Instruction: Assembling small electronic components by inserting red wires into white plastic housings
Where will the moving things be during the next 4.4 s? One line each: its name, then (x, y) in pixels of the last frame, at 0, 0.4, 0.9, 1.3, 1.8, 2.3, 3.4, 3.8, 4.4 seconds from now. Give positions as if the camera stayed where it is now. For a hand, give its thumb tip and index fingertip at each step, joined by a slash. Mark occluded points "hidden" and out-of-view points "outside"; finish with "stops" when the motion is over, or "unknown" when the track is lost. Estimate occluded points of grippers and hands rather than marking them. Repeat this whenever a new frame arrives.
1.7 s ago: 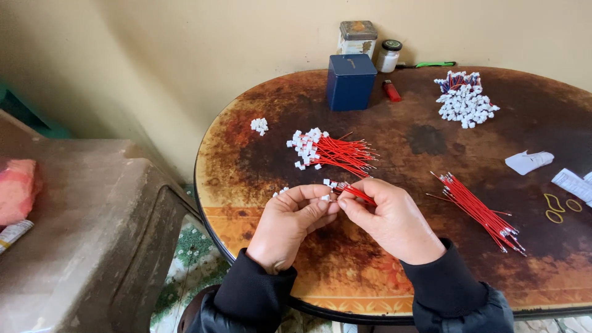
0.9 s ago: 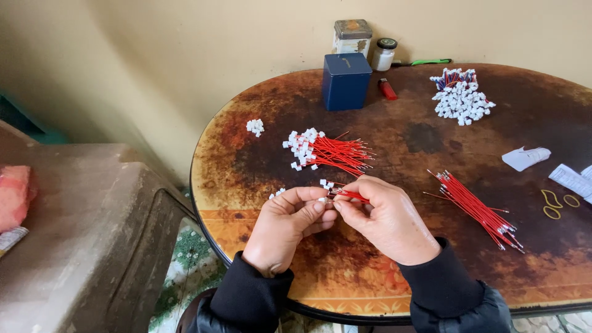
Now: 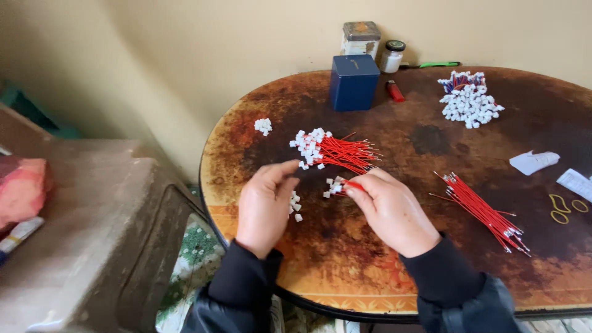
small bunch of red wires: (355, 186) (364, 179) (364, 178) (376, 166) (448, 158) (370, 189) (374, 211) stops
left hand: (294, 178)/(298, 164) (303, 204)/(303, 193) (305, 216)/(303, 208) (319, 210)/(319, 196) (346, 216)/(343, 208) (317, 208)/(313, 200) (342, 216)/(344, 220) (332, 212)/(343, 208) (332, 213)/(345, 209)
right hand: (350, 188)/(349, 185) (360, 183)/(355, 178) (356, 184)/(353, 194) (369, 167)/(356, 172) (452, 137)/(429, 132) (358, 196)/(356, 198) (353, 216)/(354, 226) (357, 219)/(359, 229) (354, 221)/(356, 224)

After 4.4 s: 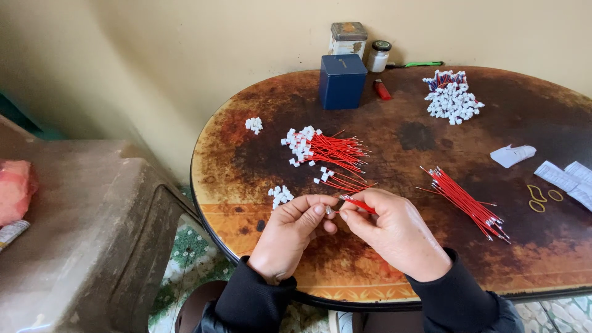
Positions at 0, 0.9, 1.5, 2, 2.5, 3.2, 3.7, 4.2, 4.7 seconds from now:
small bunch of red wires: (361, 204) (346, 206) (353, 187) (351, 203) (351, 211) (360, 206) (359, 204) (355, 206) (345, 208)
left hand: (324, 207)/(336, 202) (327, 207)/(332, 209) (300, 213)/(297, 199) (324, 208)/(325, 200) (335, 213)/(337, 216) (322, 210)/(324, 197) (322, 212)/(326, 205) stops
right hand: (345, 214)/(347, 217) (338, 212)/(343, 213) (346, 190)/(347, 197) (347, 210)/(345, 214) (342, 216)/(342, 222) (344, 211)/(344, 215) (345, 212)/(343, 213) (347, 214)/(348, 215) (339, 213)/(342, 217)

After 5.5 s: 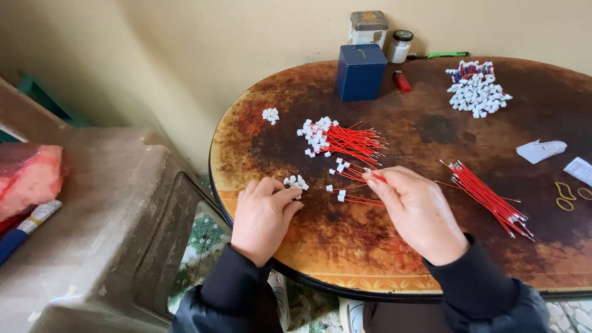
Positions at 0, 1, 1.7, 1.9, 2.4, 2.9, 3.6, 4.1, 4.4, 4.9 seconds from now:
small bunch of red wires: (377, 178) (376, 199) (381, 196) (382, 194) (377, 195) (373, 194) (367, 197) (367, 196) (364, 197) (361, 197)
left hand: (300, 204)/(298, 194) (349, 199)/(351, 204) (347, 200)/(351, 201) (340, 197)/(348, 195) (333, 192)/(344, 196) (331, 191)/(339, 195) (337, 191)/(341, 194) (335, 191)/(341, 193) (338, 191)/(345, 189) (340, 193)/(347, 194)
right hand: (371, 179)/(369, 188) (361, 205)/(370, 214) (361, 201)/(363, 211) (363, 200)/(364, 212) (360, 203)/(364, 213) (359, 204)/(365, 211) (364, 202)/(366, 204) (361, 201)/(366, 203) (367, 201)/(366, 203) (358, 203)/(361, 204)

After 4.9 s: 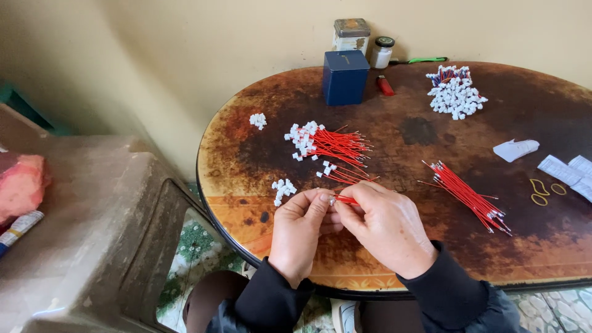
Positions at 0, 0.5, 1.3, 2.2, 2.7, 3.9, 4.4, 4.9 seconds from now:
small bunch of red wires: (346, 199) (349, 199) (375, 169) (355, 204) (363, 202) (356, 203) stops
white plastic housing: (332, 200) (332, 199) (322, 193) stops
left hand: (326, 196)/(333, 196) (329, 203)/(332, 200) (285, 206)/(274, 200) (333, 210)/(336, 212) (332, 214)/(336, 207) (317, 204)/(320, 203) (318, 207)/(323, 202) (318, 212)/(322, 201)
right hand: (343, 205)/(346, 206) (343, 204)/(345, 204) (364, 173)/(369, 200) (340, 213)/(350, 221) (344, 214)/(351, 223) (340, 209)/(346, 219) stops

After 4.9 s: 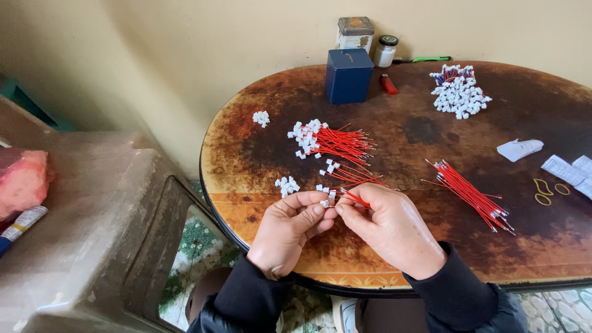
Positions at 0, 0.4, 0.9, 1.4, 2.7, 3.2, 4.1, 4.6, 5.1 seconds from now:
small bunch of red wires: (357, 199) (354, 200) (346, 202) (355, 184) (356, 202) (357, 202) (352, 203) stops
white plastic housing: hidden hidden hidden hidden hidden (322, 202) (324, 204) (328, 206) (333, 208)
left hand: (321, 209)/(325, 198) (323, 211)/(326, 200) (329, 209)/(331, 203) (282, 189)/(284, 179) (333, 208)/(336, 213) (315, 199)/(324, 198) (315, 200)/(325, 199) (322, 204)/(329, 200) (329, 205)/(334, 203)
right hand: (343, 208)/(347, 214) (342, 209)/(351, 214) (340, 207)/(345, 213) (350, 190)/(352, 196) (343, 214)/(351, 221) (343, 210)/(349, 221) (341, 208)/(346, 218) (345, 208)/(354, 218) (342, 209)/(349, 219)

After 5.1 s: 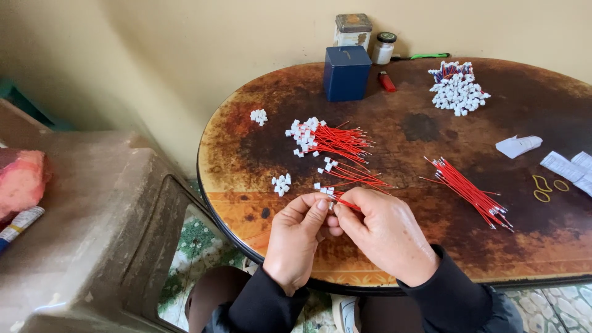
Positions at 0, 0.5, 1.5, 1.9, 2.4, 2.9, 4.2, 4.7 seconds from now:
small bunch of red wires: (348, 203) (350, 186) (343, 210) (356, 201) (354, 201) (353, 199) (344, 184) (347, 190)
left hand: (325, 203)/(331, 201) (281, 197)/(283, 191) (328, 211)/(334, 212) (325, 208)/(328, 205) (319, 209)/(320, 197) (321, 210)/(321, 198) (302, 178)/(288, 170) (302, 181)/(305, 173)
right hand: (339, 206)/(346, 217) (349, 192)/(348, 194) (339, 219)/(341, 225) (344, 207)/(344, 215) (341, 208)/(346, 217) (343, 208)/(347, 214) (344, 189)/(338, 188) (347, 191)/(349, 194)

